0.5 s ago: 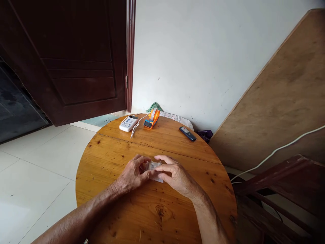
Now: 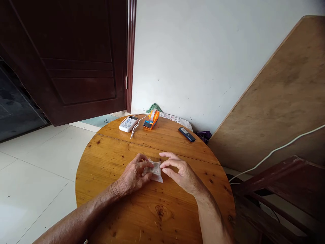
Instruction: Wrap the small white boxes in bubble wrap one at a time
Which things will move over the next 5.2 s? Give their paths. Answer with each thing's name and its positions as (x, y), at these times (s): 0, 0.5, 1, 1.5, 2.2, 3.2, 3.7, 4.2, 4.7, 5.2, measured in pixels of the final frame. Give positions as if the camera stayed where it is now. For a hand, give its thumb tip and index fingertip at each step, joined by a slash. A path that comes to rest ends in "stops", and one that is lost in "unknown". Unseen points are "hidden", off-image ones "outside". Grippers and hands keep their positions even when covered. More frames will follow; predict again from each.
bubble wrap sheet: (155, 171) (153, 171) (153, 171) (154, 173) (154, 173) (155, 171) (152, 183) (153, 171) (155, 168) (156, 165)
small white box: hidden (153, 171) (153, 171) hidden hidden (155, 172) (143, 196) (149, 186) (153, 176) (153, 176)
left hand: (152, 174)/(155, 168) (142, 163)/(146, 159) (143, 160)/(142, 157) (149, 173)/(153, 168) (150, 172)/(154, 171) (152, 173)/(148, 150) (155, 170)/(154, 174) (150, 165)/(152, 159) (147, 161)/(149, 156) (142, 162)/(143, 162)
right hand: (164, 168)/(160, 170) (166, 163)/(161, 165) (163, 167)/(158, 158) (158, 166)/(156, 170) (159, 165)/(155, 168) (160, 159)/(159, 160) (172, 148)/(171, 152) (161, 158)/(165, 147) (168, 163)/(166, 158) (172, 161)/(171, 152)

